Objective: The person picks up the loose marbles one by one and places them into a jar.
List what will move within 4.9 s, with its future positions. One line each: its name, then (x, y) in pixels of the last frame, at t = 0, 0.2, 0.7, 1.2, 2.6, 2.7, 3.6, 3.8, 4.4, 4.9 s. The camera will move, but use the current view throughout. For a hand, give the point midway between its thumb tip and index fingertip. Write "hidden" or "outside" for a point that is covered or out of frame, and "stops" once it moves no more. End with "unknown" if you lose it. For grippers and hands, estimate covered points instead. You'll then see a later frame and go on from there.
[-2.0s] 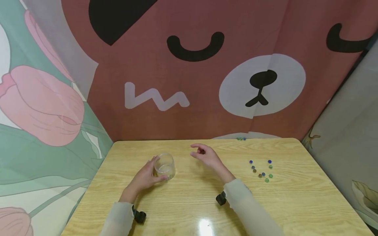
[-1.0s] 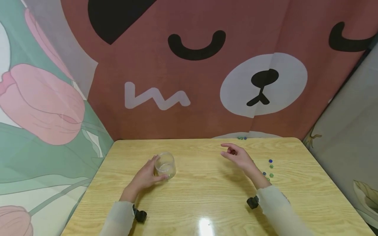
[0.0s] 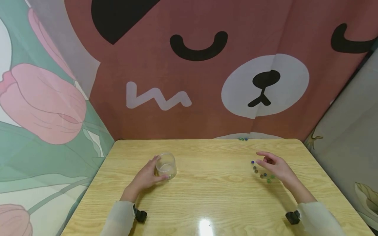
right hand: (259, 157) (264, 160) (274, 168) (277, 171) (274, 176) (274, 176) (272, 177) (272, 177) (273, 176) (275, 174)

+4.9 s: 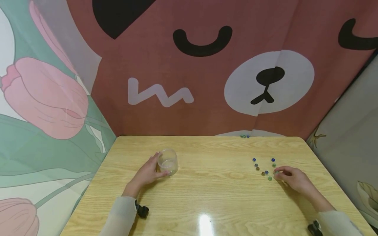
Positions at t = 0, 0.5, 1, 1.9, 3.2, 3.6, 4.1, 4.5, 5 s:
green glass marble: (276, 173) (271, 167) (262, 163) (244, 157) (216, 153) (210, 152) (195, 154) (184, 154) (174, 156)
right hand: (276, 172) (270, 167) (261, 162) (243, 157) (216, 154) (209, 153) (194, 155) (183, 155) (173, 157)

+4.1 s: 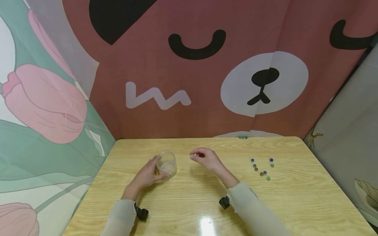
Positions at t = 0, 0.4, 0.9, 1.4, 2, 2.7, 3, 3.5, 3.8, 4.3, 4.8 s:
green glass marble: (193, 155) (182, 155) (172, 158) (169, 159) (169, 160) (168, 169) (168, 174) stops
right hand: (192, 156) (181, 157) (171, 159) (168, 161) (168, 161) (171, 156) (175, 154) (185, 151) (192, 151) (207, 151) (224, 153)

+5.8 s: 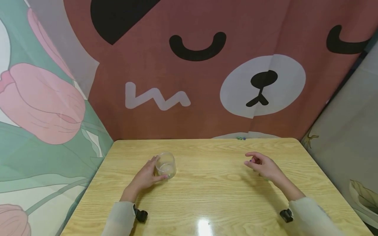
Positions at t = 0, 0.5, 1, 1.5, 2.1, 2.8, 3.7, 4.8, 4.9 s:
right hand: (247, 159) (259, 163) (265, 170) (268, 176) stops

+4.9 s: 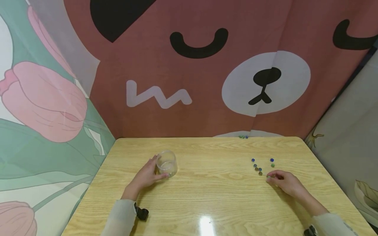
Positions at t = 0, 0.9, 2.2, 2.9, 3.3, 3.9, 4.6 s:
green glass marble: (269, 178) (265, 172) (241, 163) (226, 160) (219, 159) (201, 159) (181, 159)
right hand: (269, 177) (264, 171) (241, 163) (226, 161) (219, 160) (200, 160) (180, 160)

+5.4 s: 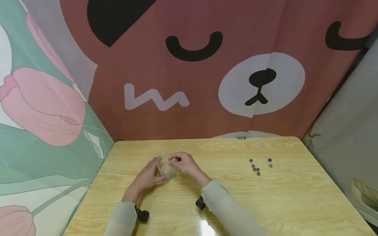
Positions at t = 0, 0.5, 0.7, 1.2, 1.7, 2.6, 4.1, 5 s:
right hand: (169, 162) (169, 162) (169, 162) (171, 159) (176, 157) (190, 156) (219, 154) (249, 158)

